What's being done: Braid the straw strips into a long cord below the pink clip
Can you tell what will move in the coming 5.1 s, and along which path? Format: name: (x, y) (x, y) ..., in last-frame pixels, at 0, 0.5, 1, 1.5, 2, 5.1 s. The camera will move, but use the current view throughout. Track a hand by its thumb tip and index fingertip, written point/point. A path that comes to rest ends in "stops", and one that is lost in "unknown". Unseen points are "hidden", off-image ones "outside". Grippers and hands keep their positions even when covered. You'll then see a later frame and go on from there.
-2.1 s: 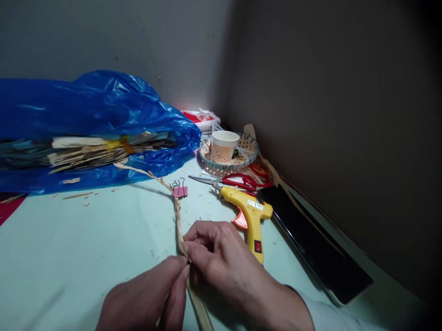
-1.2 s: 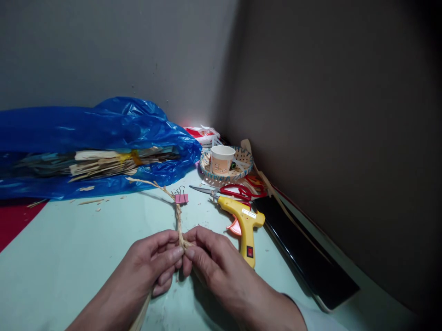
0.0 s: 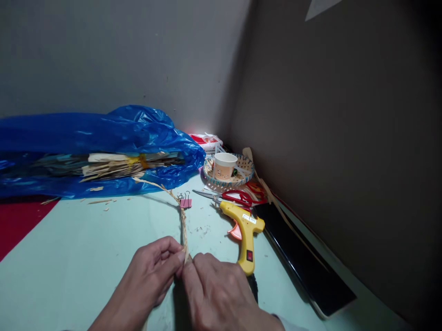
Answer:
loose straw strip: (287, 220) (287, 220) (287, 220) (287, 220) (287, 220) (306, 163)
left hand: (194, 249)/(182, 266) (192, 246)/(183, 262) (194, 257)/(187, 266) (181, 263)/(182, 280) (179, 257)/(183, 256) unknown
right hand: (196, 278)/(184, 279) (194, 249)/(187, 248) (185, 250)/(186, 265) (184, 253)/(180, 269) (183, 251)/(188, 259) (286, 184)/(272, 212)

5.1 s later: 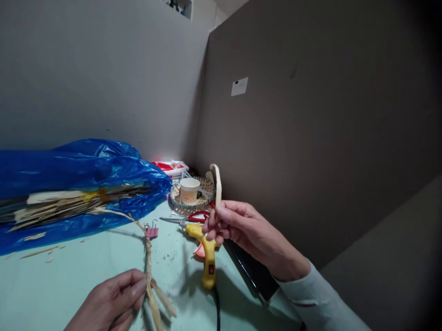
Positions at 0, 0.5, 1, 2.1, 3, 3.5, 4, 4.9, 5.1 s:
loose straw strip: (218, 195) (208, 286) (205, 278) (163, 292) outside outside outside outside hidden
right hand: (217, 206)/(211, 227) (192, 271)/(188, 266) (182, 253)/(178, 257) (159, 277)/(152, 290) (154, 283)/(156, 282) (163, 282)/(162, 292) (157, 287)/(160, 295) (158, 280)/(163, 293) (161, 280)/(164, 291)

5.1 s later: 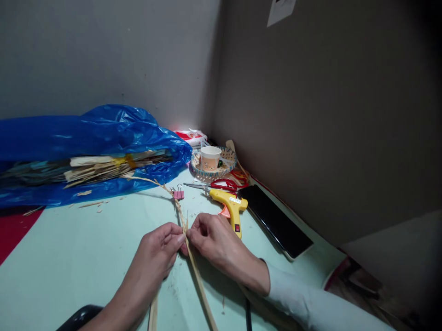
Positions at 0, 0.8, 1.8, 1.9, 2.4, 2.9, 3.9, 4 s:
left hand: (192, 234)/(185, 243) (185, 233)/(181, 246) (187, 232)/(180, 236) (187, 234)/(179, 229) (182, 235)/(180, 233) (179, 238)/(176, 250) (180, 236)/(180, 238) (187, 234)/(189, 243)
right hand: (193, 232)/(196, 241) (188, 240)/(189, 246) (184, 232)/(183, 253) (180, 232)/(182, 253) (182, 236)/(185, 260) (183, 238)/(189, 260) (181, 234)/(181, 257) (180, 236)/(180, 263)

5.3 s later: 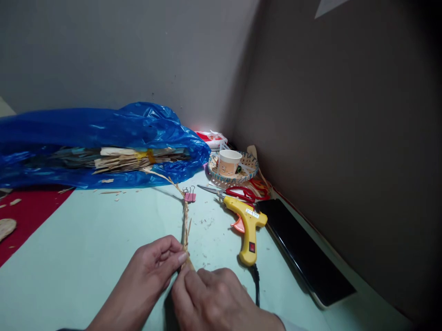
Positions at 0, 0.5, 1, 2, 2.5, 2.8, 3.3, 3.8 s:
left hand: (193, 250)/(183, 266) (194, 253)/(188, 267) (194, 255)/(186, 267) (187, 254)/(183, 262) (181, 283)/(190, 271) (179, 303)/(193, 279) (195, 253)/(187, 266) (192, 258)/(180, 280)
right hand: (187, 292)/(174, 287) (190, 243)/(185, 237) (200, 238)/(197, 243) (187, 251)/(188, 262) (187, 257)/(187, 261) (187, 258)/(191, 258) (189, 257)/(186, 264) (194, 264)/(198, 280)

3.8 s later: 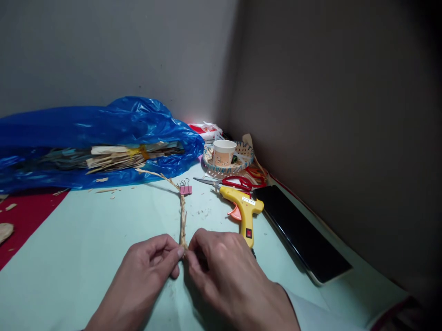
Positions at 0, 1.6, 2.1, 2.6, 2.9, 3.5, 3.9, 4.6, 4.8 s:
left hand: (190, 247)/(178, 269) (180, 250)/(177, 263) unknown
right hand: (191, 253)/(197, 267) (182, 252)/(186, 267) (184, 257)/(183, 267) (179, 253)/(184, 260) (185, 253)/(181, 267) (190, 262)/(191, 277) (179, 275)/(183, 299) (186, 253)/(185, 272) (182, 261)/(181, 272)

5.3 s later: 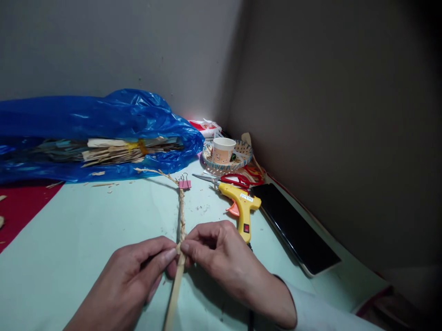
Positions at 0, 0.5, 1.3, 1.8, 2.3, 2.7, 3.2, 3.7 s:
left hand: (180, 248)/(174, 273) (177, 266)/(178, 281) unknown
right hand: (184, 244)/(181, 262) (185, 250)/(192, 273) (182, 246)/(183, 259) (190, 251)/(181, 268) (196, 268)/(191, 277) (178, 282)/(171, 288) (184, 251)/(177, 260) (182, 252)/(181, 268)

